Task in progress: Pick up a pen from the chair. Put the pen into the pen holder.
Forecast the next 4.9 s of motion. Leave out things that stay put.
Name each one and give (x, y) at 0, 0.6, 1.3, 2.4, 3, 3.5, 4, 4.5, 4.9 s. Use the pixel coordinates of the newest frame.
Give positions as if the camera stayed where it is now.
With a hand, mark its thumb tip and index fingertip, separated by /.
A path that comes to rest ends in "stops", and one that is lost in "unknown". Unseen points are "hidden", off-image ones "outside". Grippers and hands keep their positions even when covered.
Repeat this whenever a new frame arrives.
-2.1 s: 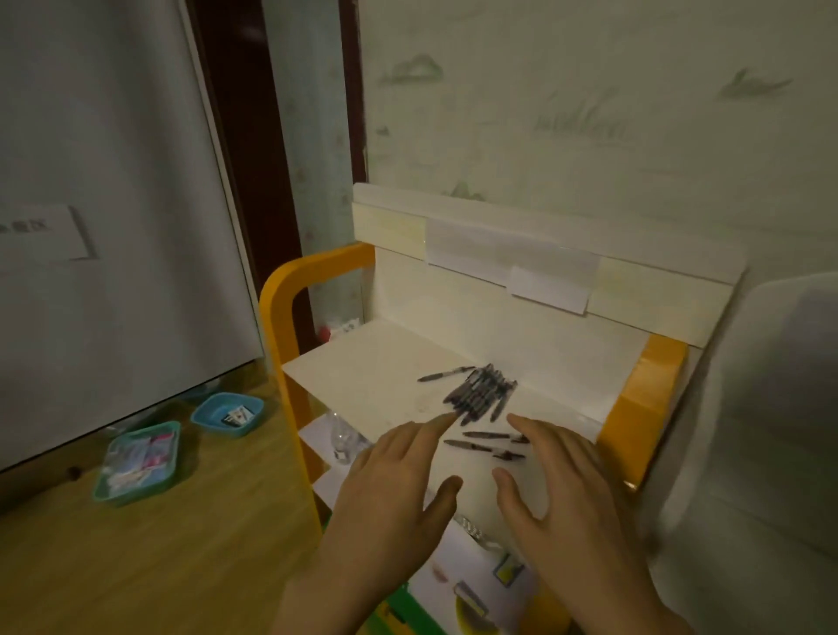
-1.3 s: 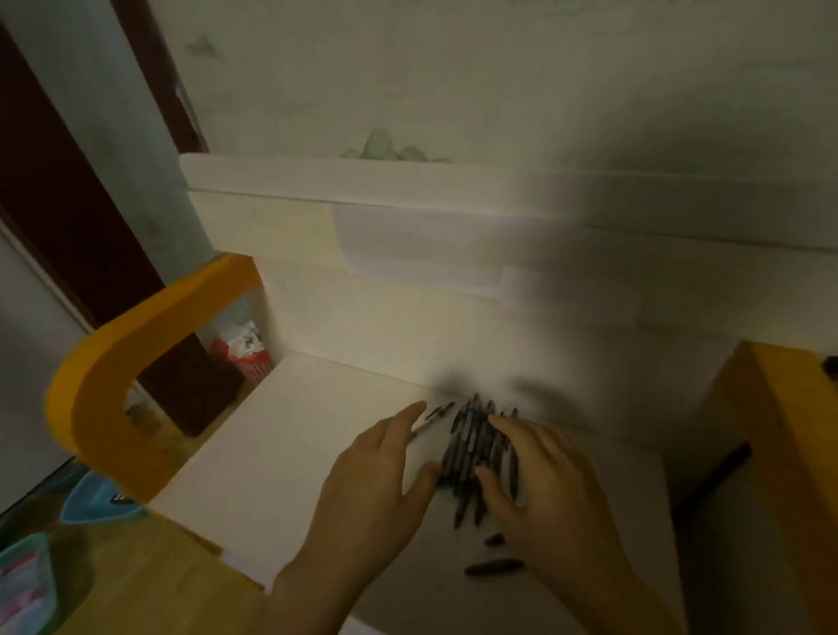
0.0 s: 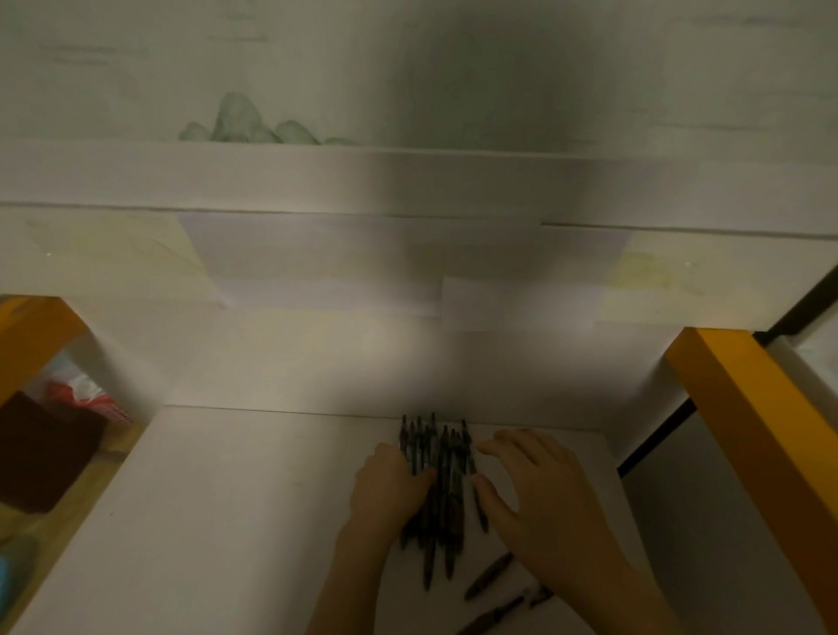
bunch of black pens: (414, 469) (420, 468) (398, 450) hidden hidden outside outside outside outside
left hand: (434, 465)/(403, 463) (423, 465)/(417, 472) (409, 457)/(396, 462) unknown

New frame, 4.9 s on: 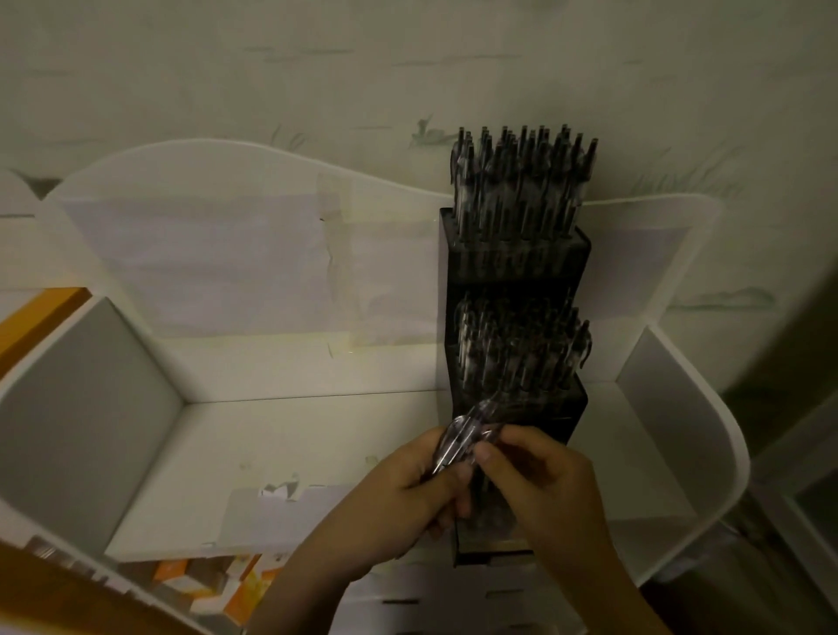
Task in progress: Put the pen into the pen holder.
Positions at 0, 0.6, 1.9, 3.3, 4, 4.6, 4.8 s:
bunch of black pens: (460, 440) (434, 423) (500, 442) (521, 452) (548, 465) hidden hidden
left hand: (467, 457)/(488, 443) (445, 427)/(464, 416) (500, 455)/(517, 465) (521, 466)/(525, 467) (508, 476)/(490, 396) (460, 496)/(450, 422) (371, 534)/(346, 454)
right hand: (482, 446)/(478, 434) (531, 443)/(534, 420) (555, 421)/(551, 414) (576, 429)/(570, 415) (546, 463)/(545, 451) (482, 521)/(469, 445) (393, 562)/(372, 459)

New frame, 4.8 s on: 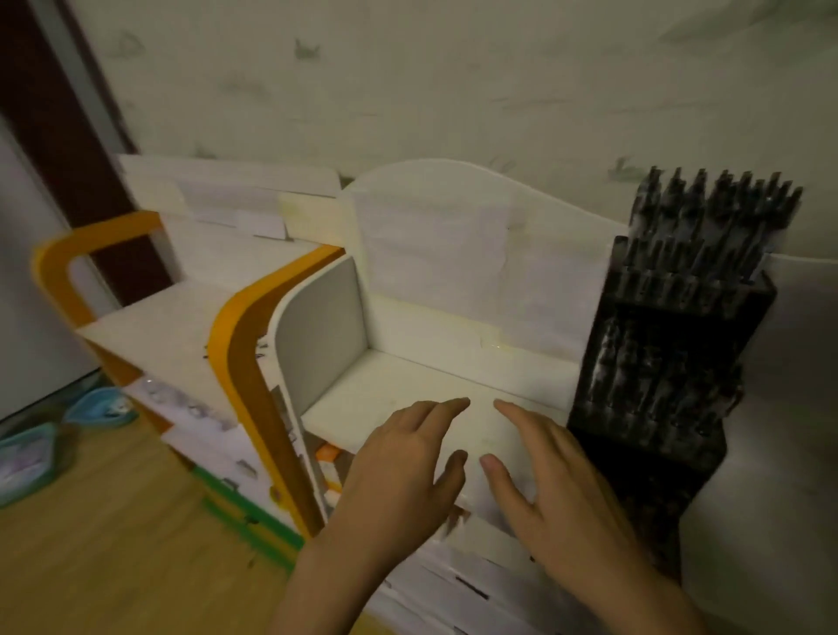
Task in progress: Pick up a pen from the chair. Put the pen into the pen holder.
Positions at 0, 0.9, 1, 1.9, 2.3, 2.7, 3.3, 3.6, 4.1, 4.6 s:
bunch of black pens: hidden (246, 324) (246, 324) (246, 324) (246, 324) (258, 321) (255, 308) (233, 271) (193, 228) (236, 319)
left hand: (473, 441)/(475, 379) (47, 384)/(34, 333) (41, 371)/(29, 323) (166, 266)/(168, 239) (229, 293)/(239, 286) (260, 321)/(261, 315) (252, 302)/(254, 303) (232, 271)/(229, 274) (196, 234)/(200, 240) (234, 329)/(242, 336)
right hand: (484, 458)/(491, 392) (70, 370)/(99, 325) (60, 356)/(87, 315) (182, 279)/(208, 265) (221, 282)/(246, 267) (229, 289)/(258, 280) (230, 281)/(260, 275) (216, 264)/(241, 249) (169, 246)/(200, 225) (198, 370)/(246, 345)

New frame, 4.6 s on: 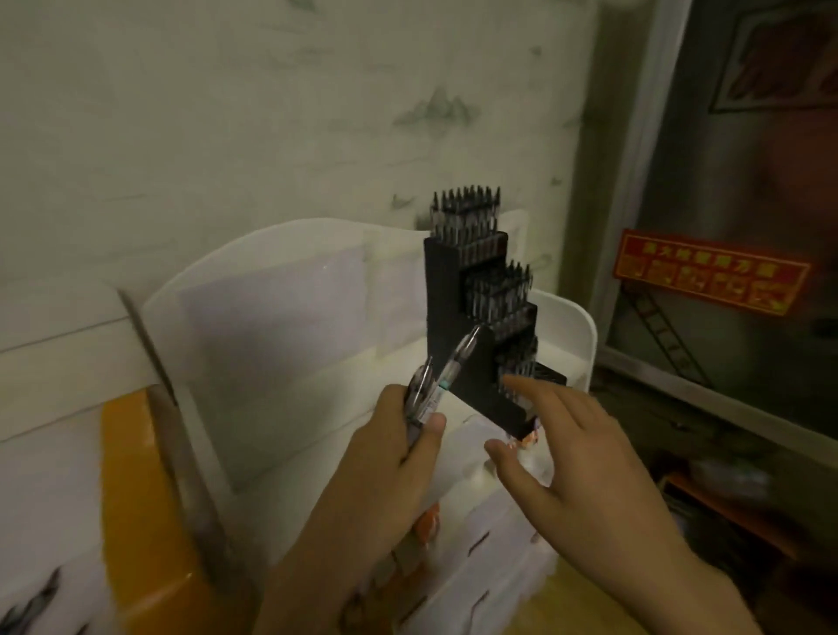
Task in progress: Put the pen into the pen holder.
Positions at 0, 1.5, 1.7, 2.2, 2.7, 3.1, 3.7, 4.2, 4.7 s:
bunch of black pens: (427, 395) (527, 332) (525, 335) (526, 338) (497, 356) (488, 355) (513, 346) (500, 353) (496, 347)
left hand: (436, 403)/(431, 412) (544, 338)/(541, 333) (538, 331)/(537, 331) (539, 327)/(543, 334) (506, 350)/(512, 355) (497, 346)/(503, 355) (520, 348)/(532, 350) (508, 347)/(514, 351) (504, 342)/(510, 349)
right hand: (485, 439)/(501, 371) (557, 317)/(554, 316) (547, 335)/(544, 336) (554, 323)/(551, 325) (543, 313)/(537, 309) (533, 348)/(522, 341) (530, 339)/(519, 335) (549, 305)/(546, 302) (530, 361)/(528, 350)

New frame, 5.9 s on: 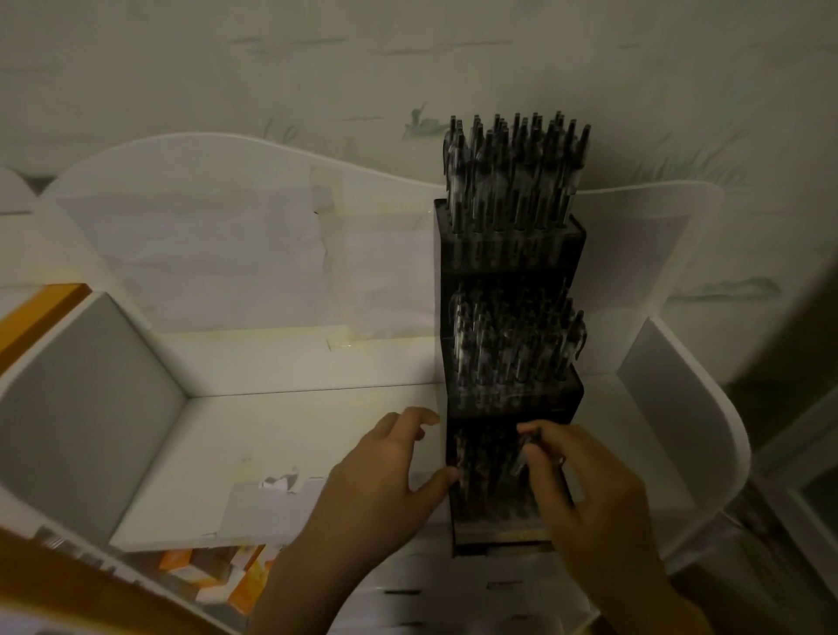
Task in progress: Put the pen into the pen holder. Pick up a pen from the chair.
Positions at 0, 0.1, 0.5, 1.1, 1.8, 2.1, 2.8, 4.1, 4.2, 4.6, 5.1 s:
left hand: (463, 461)/(445, 405) (464, 462)/(442, 395) (470, 467)/(446, 398) (448, 492)/(416, 415) outside outside outside outside outside outside outside
right hand: (530, 450)/(522, 428) (520, 459)/(512, 438) (505, 484)/(516, 443) (461, 490)/(459, 420) outside outside outside outside outside outside outside

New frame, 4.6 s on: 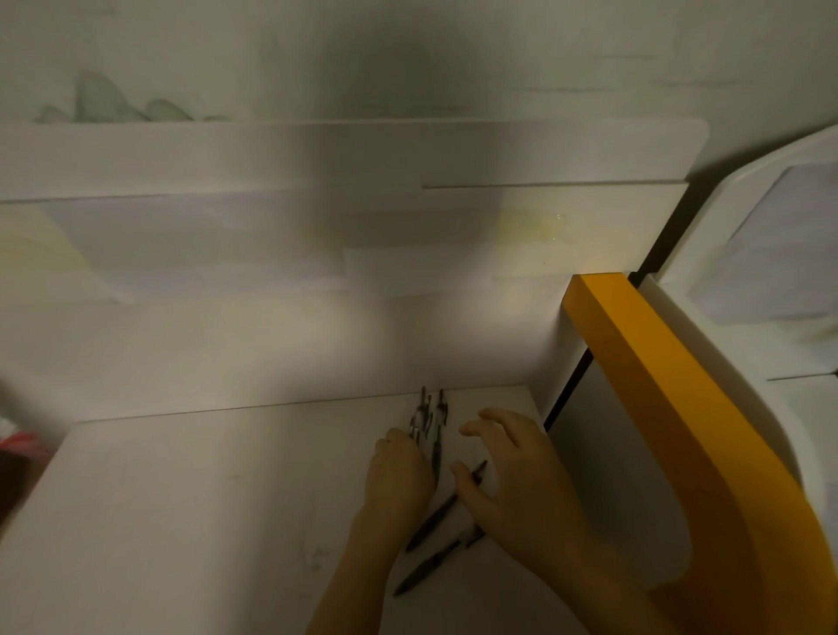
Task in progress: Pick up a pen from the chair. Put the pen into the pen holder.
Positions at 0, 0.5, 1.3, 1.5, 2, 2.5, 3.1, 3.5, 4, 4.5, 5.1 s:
bunch of black pens: (419, 429) (382, 410) outside hidden hidden outside outside outside outside outside outside
left hand: (414, 449)/(407, 445) (394, 416)/(388, 432) outside/(807, 495) unknown
right hand: (456, 465)/(462, 431) (453, 457)/(462, 415) outside outside unknown

